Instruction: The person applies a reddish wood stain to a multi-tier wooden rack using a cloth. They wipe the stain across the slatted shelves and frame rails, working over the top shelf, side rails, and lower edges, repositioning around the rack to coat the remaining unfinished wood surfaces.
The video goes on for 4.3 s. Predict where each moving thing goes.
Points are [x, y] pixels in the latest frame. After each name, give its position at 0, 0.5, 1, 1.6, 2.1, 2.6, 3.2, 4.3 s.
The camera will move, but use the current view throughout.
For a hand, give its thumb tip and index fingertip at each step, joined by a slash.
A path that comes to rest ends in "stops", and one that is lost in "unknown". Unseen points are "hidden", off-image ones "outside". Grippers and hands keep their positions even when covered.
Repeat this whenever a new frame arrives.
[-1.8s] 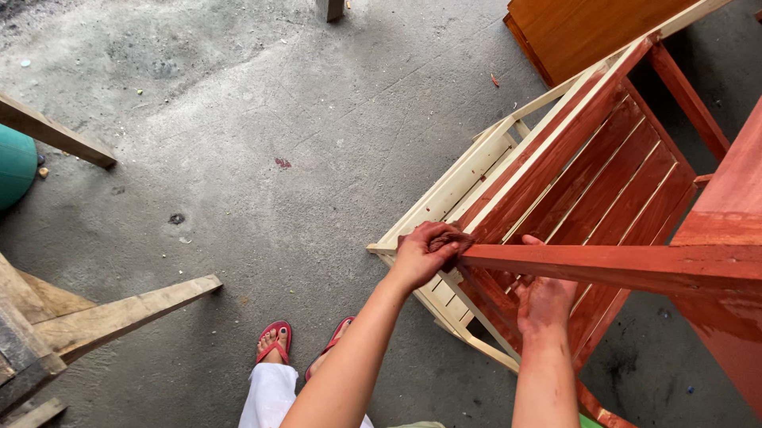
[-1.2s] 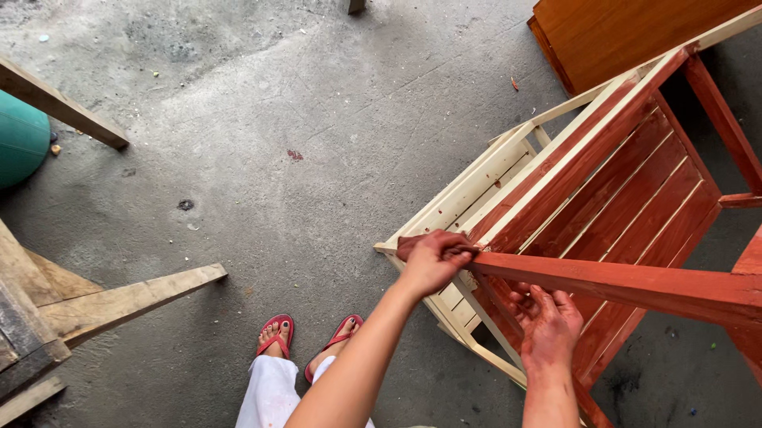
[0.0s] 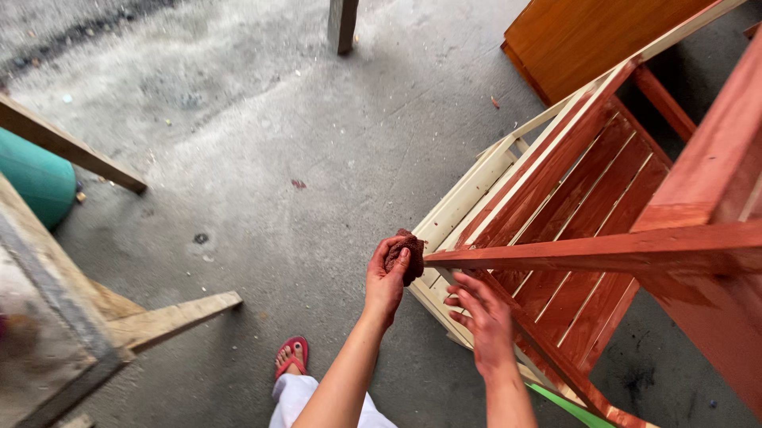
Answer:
stain-soaked reddish-brown cloth: [407, 256] [394, 231] [407, 127] [497, 24] [521, 42] [560, 88] [547, 109] [431, 238]
left hand: [407, 248]/[407, 238] [358, 204]/[374, 184] [378, 69]/[373, 70] outside/[494, 16] outside/[553, 28] [601, 37]/[576, 86] [583, 138]/[550, 143] [516, 163]/[530, 175]
right hand: [466, 290]/[461, 275] [460, 211]/[416, 202] [454, 111]/[442, 105] [548, 16]/[541, 11] [552, 80]/[534, 76] [589, 127]/[596, 104] [576, 110]/[585, 116] [422, 247]/[407, 262]

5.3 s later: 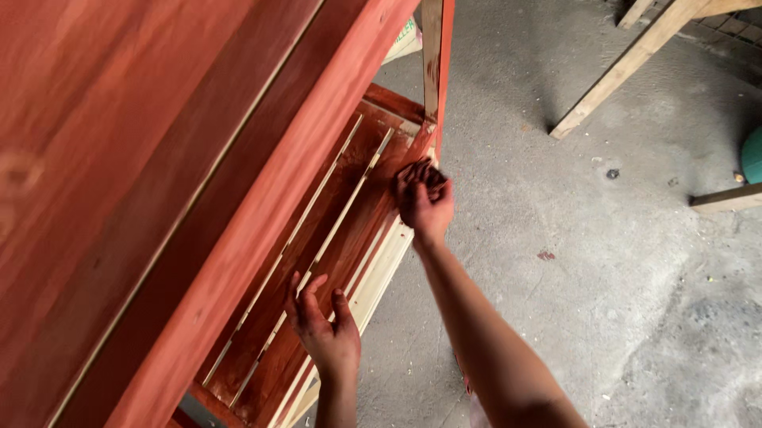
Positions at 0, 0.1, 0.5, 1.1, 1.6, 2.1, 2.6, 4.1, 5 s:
stain-soaked reddish-brown cloth: [417, 188] [404, 205] [334, 327] [286, 423] [292, 420] outside outside outside outside
left hand: [339, 292]/[325, 278] [333, 299]/[319, 285] outside/[260, 416] outside outside outside outside outside outside
right hand: [418, 180]/[428, 171] [405, 200]/[416, 191] [328, 327]/[343, 312] [279, 427]/[289, 407] outside/[294, 410] outside/[290, 413] outside [289, 414]/[306, 402] outside

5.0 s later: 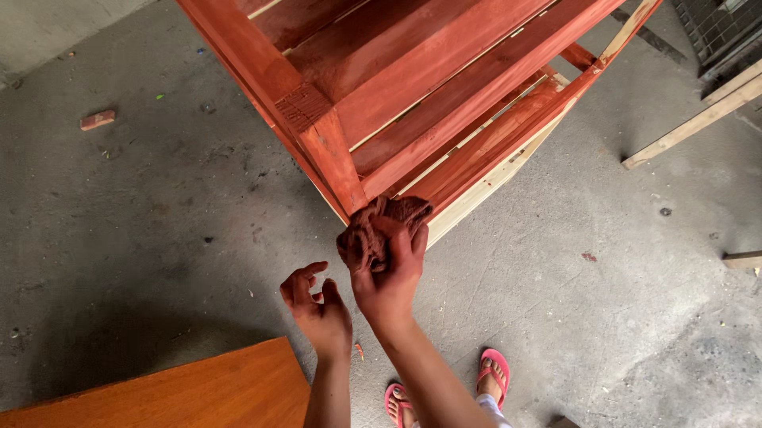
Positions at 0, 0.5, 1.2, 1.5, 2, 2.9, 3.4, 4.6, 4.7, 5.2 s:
stain-soaked reddish-brown cloth: [379, 231] [404, 219] [376, 232] [374, 237] [381, 221] [367, 223] [375, 239] [449, 250] [442, 251] [441, 250]
left hand: [329, 284]/[325, 266] [321, 293]/[315, 275] [338, 298]/[333, 280] [335, 304]/[328, 286] [338, 289]/[330, 272] [328, 308]/[315, 291] [335, 304]/[324, 285] [409, 266]/[409, 260] [403, 253]/[412, 250] [396, 227]/[429, 216]
right hand: [359, 244]/[377, 224] [399, 215]/[402, 207] [367, 244]/[366, 237] [362, 233]/[364, 230] [361, 242]/[354, 213] [350, 256]/[341, 217] [370, 268]/[356, 236] [451, 229]/[437, 221] [459, 229]/[444, 223] [459, 255]/[465, 235]

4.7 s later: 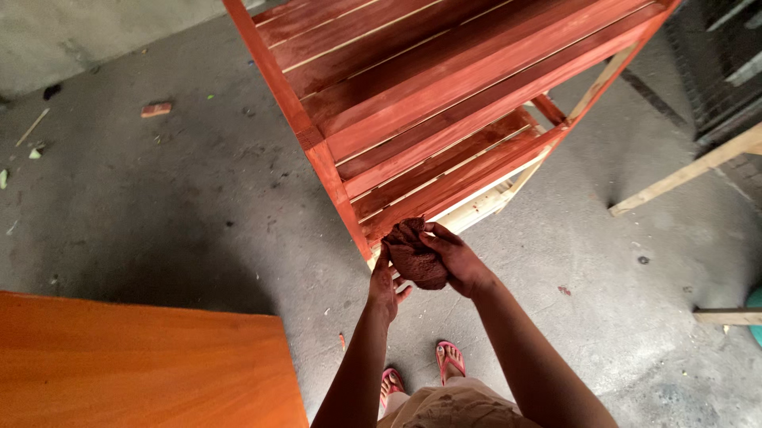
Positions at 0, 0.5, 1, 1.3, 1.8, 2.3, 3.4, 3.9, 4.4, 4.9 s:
stain-soaked reddish-brown cloth: [414, 253] [408, 249] [405, 249] [431, 249] [584, 189] [579, 163] [564, 131] [572, 94] [569, 93] [582, 94]
left hand: [385, 252]/[395, 251] [375, 225]/[406, 223] [377, 224]/[400, 217] [404, 214]/[436, 210] [512, 174]/[553, 176] [560, 143]/[553, 144] [569, 131]/[568, 126] [597, 89]/[578, 84] [583, 101]/[565, 75] [594, 80]/[577, 83]
right hand: [425, 235]/[417, 230] [418, 252]/[426, 239] [410, 252]/[419, 239] [428, 242]/[433, 243] [648, 150]/[631, 144] [613, 140]/[603, 132] [565, 132]/[552, 133] [601, 115]/[592, 117] [593, 111]/[584, 114] [606, 100]/[598, 102]

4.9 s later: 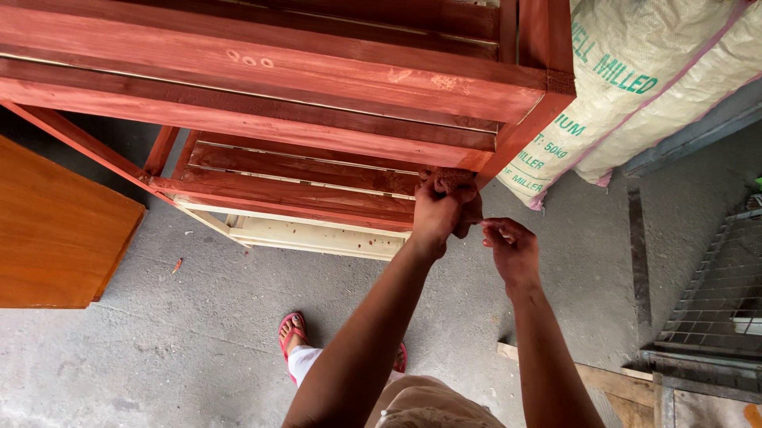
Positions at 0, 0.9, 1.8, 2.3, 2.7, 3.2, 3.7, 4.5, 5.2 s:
stain-soaked reddish-brown cloth: [457, 200] [447, 189] [427, 229] [408, 220] [414, 225] [410, 226] [432, 212] [420, 242] [459, 196]
left hand: [472, 193]/[465, 186] [453, 216]/[452, 174] [432, 249]/[433, 227] [412, 243]/[412, 214] [427, 244]/[430, 219] [417, 247]/[422, 218] [432, 242]/[437, 208] [422, 264]/[424, 244] [468, 209]/[468, 171]
right hand: [486, 227]/[480, 222] [479, 231]/[477, 216] [471, 275]/[464, 255] [475, 281]/[470, 268] [477, 289]/[472, 277] [468, 282]/[463, 274] [469, 286]/[464, 278] [471, 284]/[463, 274] [471, 274]/[467, 269]

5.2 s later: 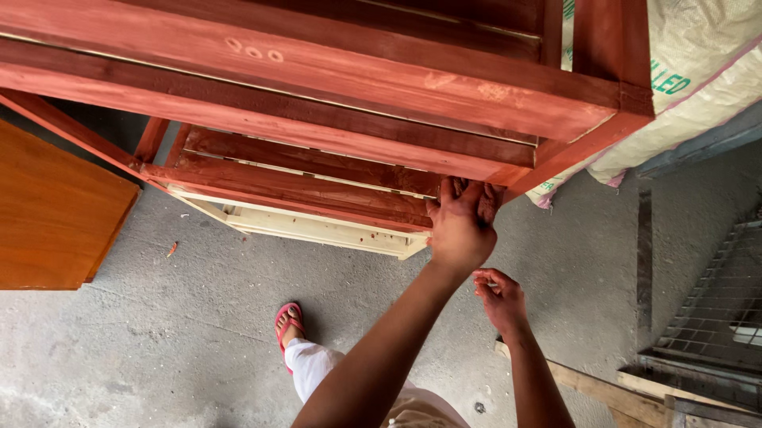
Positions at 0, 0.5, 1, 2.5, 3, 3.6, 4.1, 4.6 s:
stain-soaked reddish-brown cloth: [475, 201] [436, 225] [435, 278] [190, 184] [186, 182] [218, 201] [206, 223] [261, 219]
left hand: [484, 215]/[487, 175] [444, 237]/[440, 219] [429, 268]/[429, 262] [178, 276]/[175, 272] [182, 257]/[180, 253] [187, 246]/[186, 241] [184, 254]/[184, 245] [216, 263]/[218, 252]
right hand: [479, 278]/[474, 272] [479, 279]/[474, 268] [468, 251]/[419, 249] [189, 198]/[175, 181] [183, 194]/[173, 170] [201, 207]/[211, 190] [211, 235]/[199, 221] [262, 222]/[257, 207]

